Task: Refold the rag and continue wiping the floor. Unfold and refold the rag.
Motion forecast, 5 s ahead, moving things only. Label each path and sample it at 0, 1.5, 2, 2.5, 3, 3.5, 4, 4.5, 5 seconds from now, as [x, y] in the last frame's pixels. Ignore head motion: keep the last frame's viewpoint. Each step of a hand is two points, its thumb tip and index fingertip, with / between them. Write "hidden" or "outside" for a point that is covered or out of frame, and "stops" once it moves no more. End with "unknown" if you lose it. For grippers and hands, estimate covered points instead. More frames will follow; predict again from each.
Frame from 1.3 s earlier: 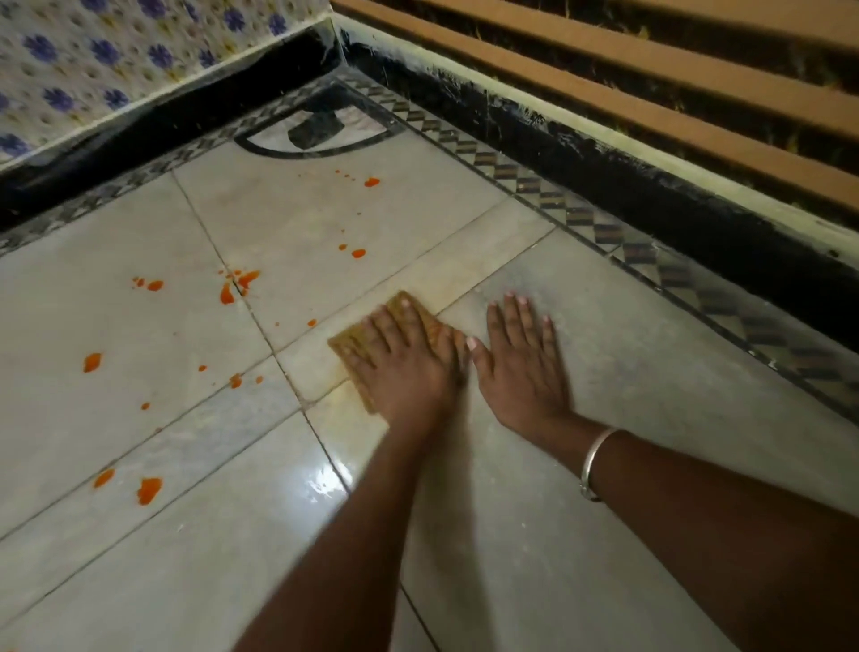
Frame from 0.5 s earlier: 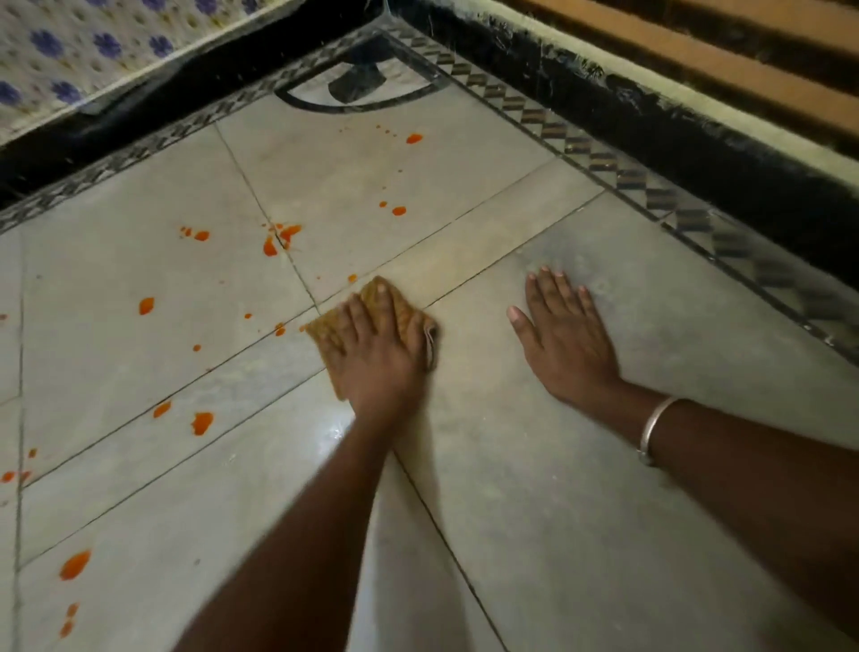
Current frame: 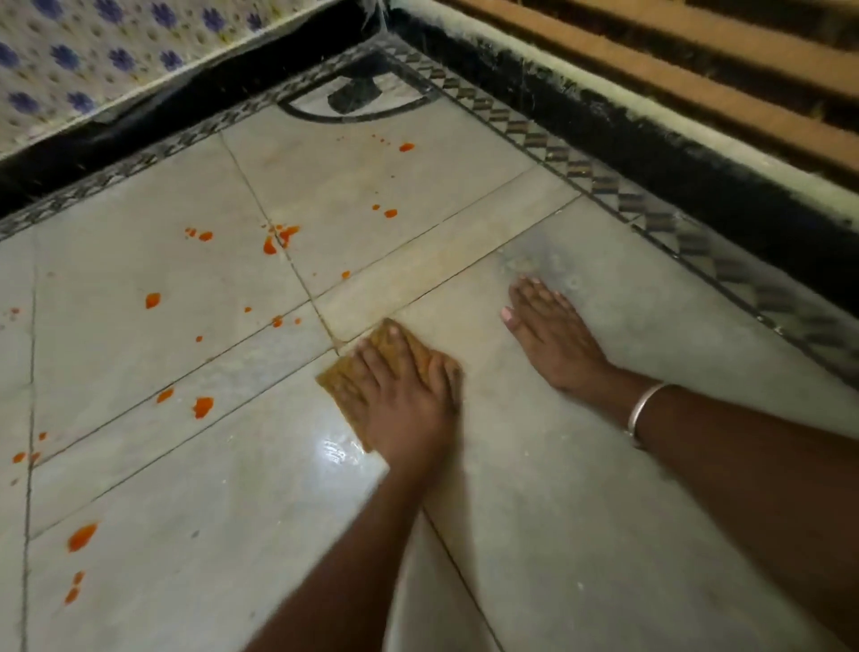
orange-brown patterned rag: [387, 380] [473, 256] [361, 349] [434, 407] [256, 327] [42, 251] [148, 231] [127, 287] [178, 317]
left hand: [438, 359]/[390, 330] [518, 269]/[508, 230] [400, 340]/[371, 310] [357, 386]/[404, 379] [97, 232]/[228, 243] outside/[34, 248] [19, 214]/[36, 130] outside outside/[12, 154]
right hand: [502, 312]/[515, 284] [503, 305]/[527, 270] [503, 347]/[520, 311] [444, 337]/[447, 352] [240, 275]/[228, 264] outside [37, 92]/[53, 134] [151, 315]/[155, 253] [226, 324]/[250, 315]

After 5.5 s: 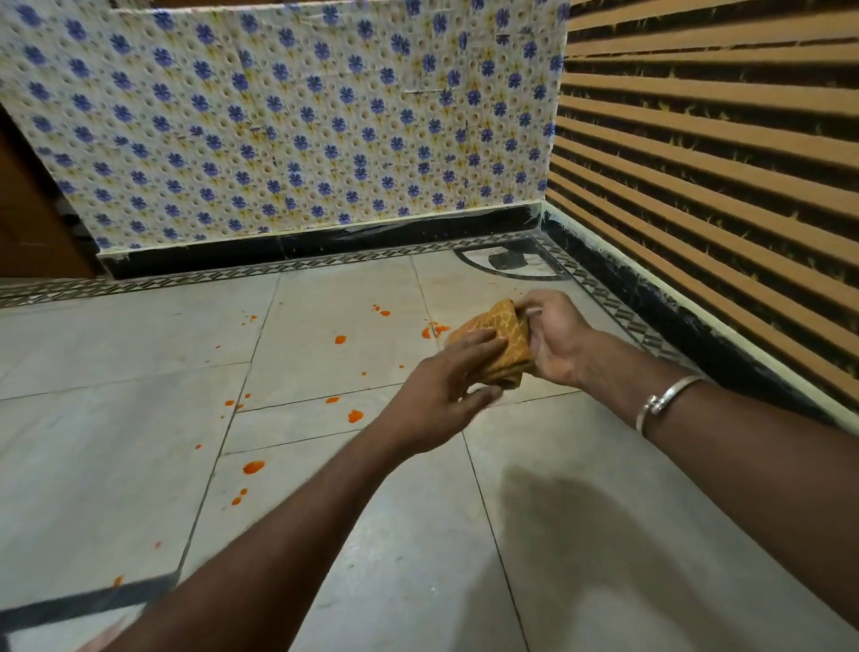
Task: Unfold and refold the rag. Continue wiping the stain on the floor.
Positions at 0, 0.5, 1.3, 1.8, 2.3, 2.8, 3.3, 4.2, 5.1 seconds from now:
orange-brown patterned rag: [494, 341] [412, 289] [241, 370] [219, 400] [242, 468] [237, 489] [234, 474] [194, 481] [157, 505]
left hand: [496, 390]/[502, 337] [393, 311]/[410, 288] [240, 370]/[252, 360] [202, 423]/[212, 416] [279, 458]/[280, 427] [280, 471]/[269, 440] [271, 456]/[256, 427] [223, 461]/[206, 438] [192, 481]/[175, 458]
right hand: [510, 301]/[488, 323] [425, 268]/[407, 268] [281, 350]/[270, 343] [273, 437]/[289, 418] [286, 479]/[304, 447] [290, 477]/[307, 445] [292, 480]/[308, 446] [283, 482]/[308, 448] [216, 498]/[233, 463]

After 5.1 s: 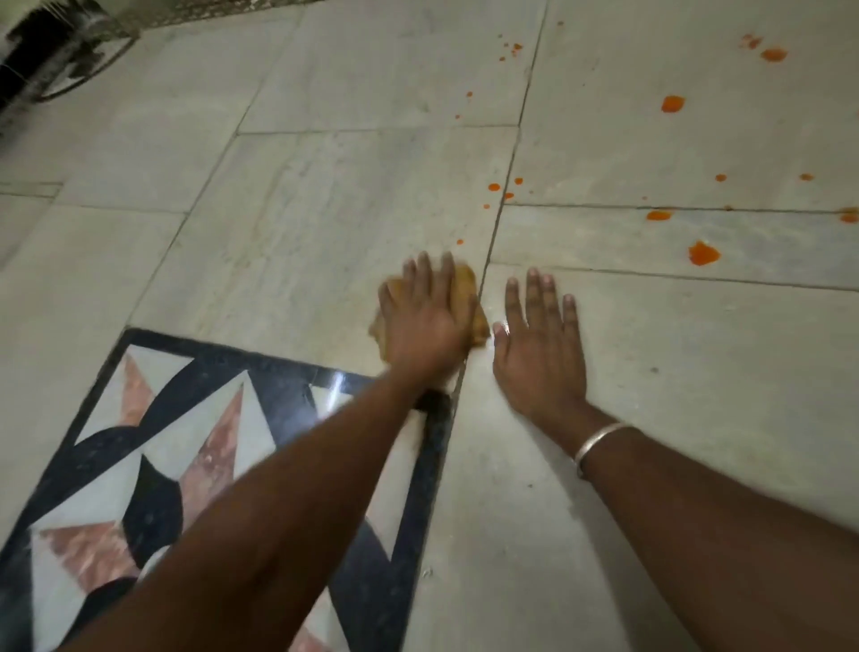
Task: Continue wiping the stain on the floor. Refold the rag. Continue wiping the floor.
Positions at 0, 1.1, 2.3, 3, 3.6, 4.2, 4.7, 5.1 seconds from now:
orange-brown patterned rag: [429, 309] [370, 357] [376, 402] [396, 336] outside outside [814, 138] [742, 217]
left hand: [470, 293]/[445, 255] [383, 327]/[343, 311] [443, 378]/[378, 334] [409, 322]/[398, 306] outside outside [815, 72]/[785, 60] [732, 145]/[685, 115]
right hand: [500, 325]/[516, 282] [512, 316]/[519, 282] [591, 311]/[568, 312] [641, 312]/[630, 290] outside outside outside [820, 210]/[793, 199]

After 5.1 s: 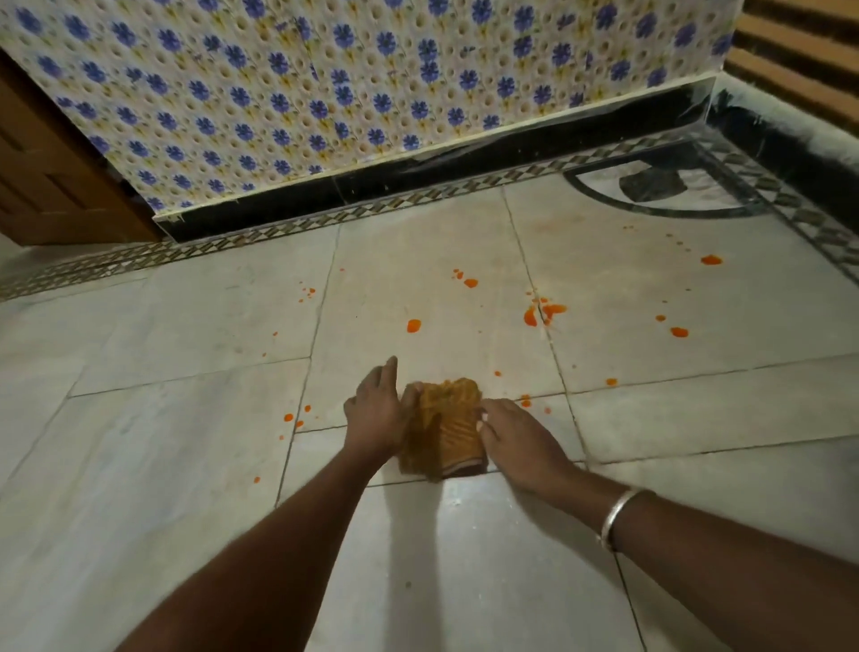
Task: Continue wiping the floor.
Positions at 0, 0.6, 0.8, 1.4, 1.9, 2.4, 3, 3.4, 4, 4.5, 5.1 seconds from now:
orange-brown patterned rag: [442, 428] [424, 428] [404, 389] [406, 426] [389, 389] [383, 369] [383, 413] [368, 420] [325, 430] [290, 428] [212, 488]
left hand: [415, 380]/[390, 357] [452, 431]/[422, 395] [433, 390]/[406, 359] [431, 422]/[399, 395] [410, 369]/[392, 338] [409, 360]/[398, 331] [414, 404]/[402, 369] [397, 411]/[382, 375] [355, 418]/[342, 384] [316, 415]/[300, 385] [239, 468]/[210, 448]
right hand: [480, 418]/[473, 406] [474, 450]/[480, 414] [478, 456]/[481, 414] [475, 458]/[482, 414] [441, 428]/[453, 386] [450, 444]/[470, 403] [442, 423]/[465, 390] [431, 427]/[455, 389] [392, 427]/[412, 391] [384, 432]/[401, 394] [380, 432]/[400, 395]

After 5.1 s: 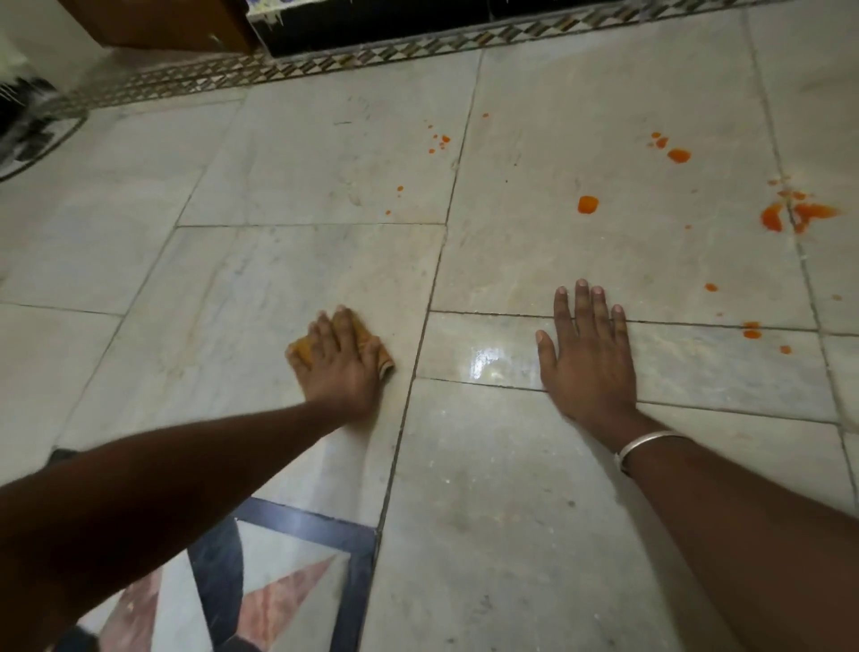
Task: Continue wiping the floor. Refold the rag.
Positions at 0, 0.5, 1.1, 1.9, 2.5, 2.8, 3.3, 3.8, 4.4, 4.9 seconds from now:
orange-brown patterned rag: [341, 352] [386, 380] [417, 360] hidden outside outside outside outside outside outside
left hand: [371, 337]/[337, 309] [430, 374]/[396, 327] [439, 339]/[429, 333] unknown
right hand: [546, 332]/[570, 292] [546, 333]/[569, 294] [496, 370]/[512, 309] unknown

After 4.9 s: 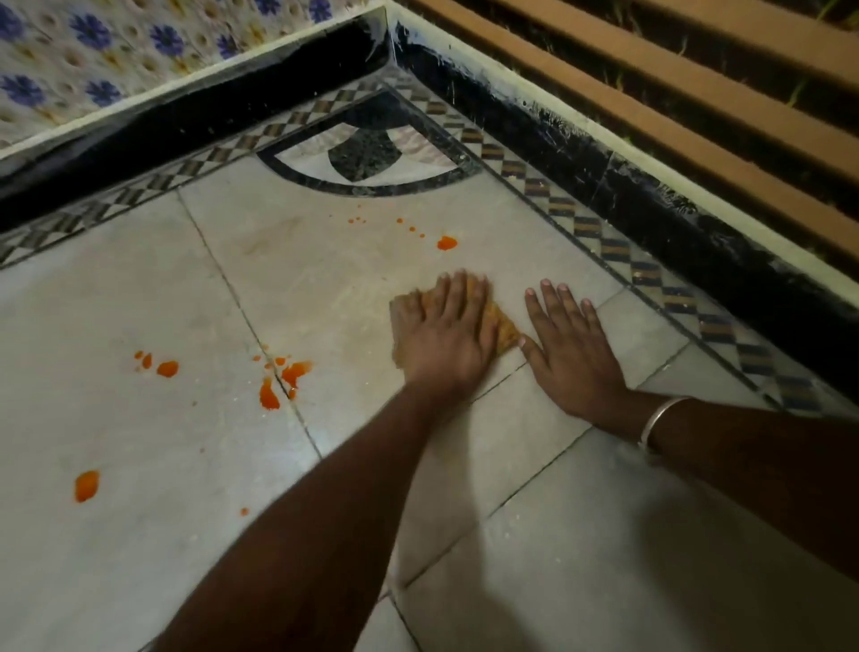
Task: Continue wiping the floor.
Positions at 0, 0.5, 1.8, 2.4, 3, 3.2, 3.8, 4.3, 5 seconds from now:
orange-brown patterned rag: [451, 325] [406, 339] [352, 426] [309, 475] [276, 477] [190, 563] [253, 581] [232, 556] [132, 578]
left hand: [493, 315]/[475, 274] [442, 319]/[414, 282] [390, 405]/[358, 359] [348, 443]/[304, 406] [317, 455]/[288, 410] [221, 524]/[165, 504] [299, 530]/[250, 500] [273, 512]/[222, 486] [159, 536]/[109, 512]
right hand: [526, 337]/[534, 294] [523, 338]/[534, 294] [467, 418]/[460, 364] [408, 405]/[416, 355] [373, 449]/[387, 394] [372, 450]/[386, 395] [324, 483]/[339, 423] [320, 484]/[337, 423] [315, 493]/[336, 426]

